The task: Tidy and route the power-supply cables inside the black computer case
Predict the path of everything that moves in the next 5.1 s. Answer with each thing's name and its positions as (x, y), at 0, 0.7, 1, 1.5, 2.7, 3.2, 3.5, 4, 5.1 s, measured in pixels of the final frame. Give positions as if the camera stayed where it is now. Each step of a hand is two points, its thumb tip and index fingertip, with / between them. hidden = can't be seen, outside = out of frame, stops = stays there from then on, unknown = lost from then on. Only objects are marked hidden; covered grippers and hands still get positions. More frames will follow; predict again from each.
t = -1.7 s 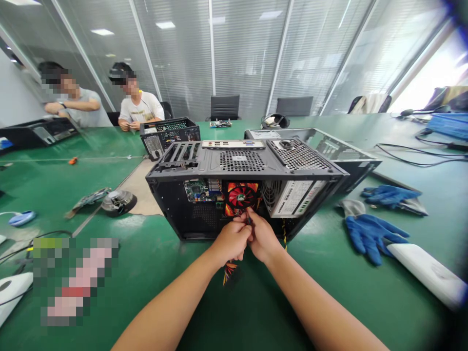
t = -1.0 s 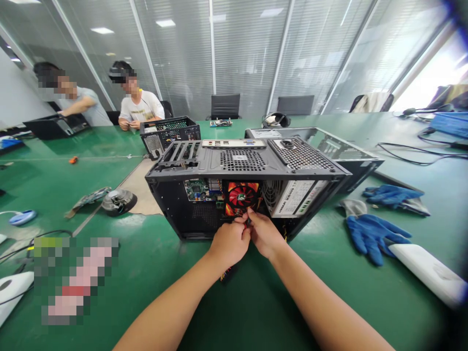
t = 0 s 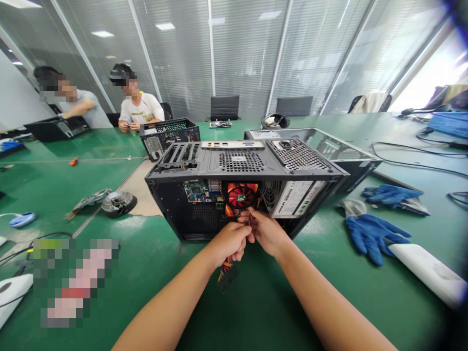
multicolored power-supply cable bundle with black connector: (227, 264) (245, 225) (231, 264) (235, 260) (230, 276) (230, 271) (229, 275) (232, 263) (236, 260)
left hand: (251, 229)/(252, 242) (246, 231)/(242, 234) (250, 225)/(254, 236) (250, 224)/(256, 233) (247, 228)/(245, 233) (249, 227)/(249, 236) (248, 228)/(244, 233) (248, 222)/(253, 236) (250, 224)/(253, 232)

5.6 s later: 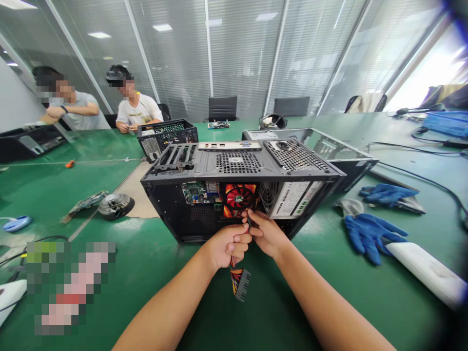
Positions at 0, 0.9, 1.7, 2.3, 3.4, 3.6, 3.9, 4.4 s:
multicolored power-supply cable bundle with black connector: (233, 263) (233, 263) (240, 264) (233, 263) (233, 265) (236, 273) (240, 269) (239, 263)

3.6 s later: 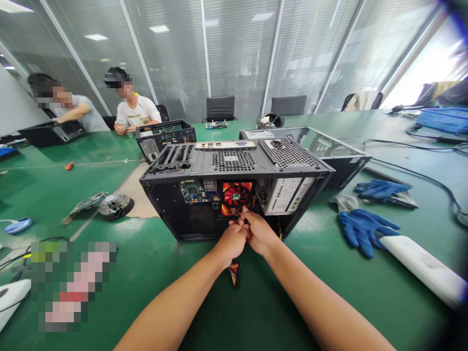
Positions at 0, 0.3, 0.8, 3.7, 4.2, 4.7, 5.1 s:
multicolored power-supply cable bundle with black connector: (233, 267) (237, 263) (236, 258) (235, 266) (234, 262) stops

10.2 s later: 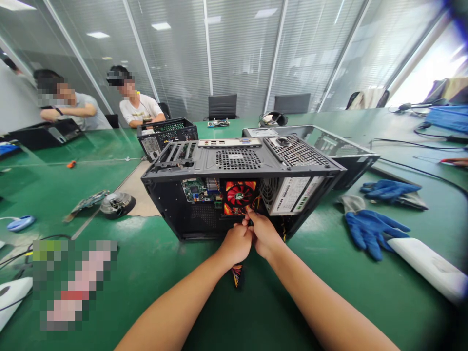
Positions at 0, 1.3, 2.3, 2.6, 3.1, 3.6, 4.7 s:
multicolored power-supply cable bundle with black connector: (236, 269) (235, 276) (234, 275) (236, 279) (234, 275) stops

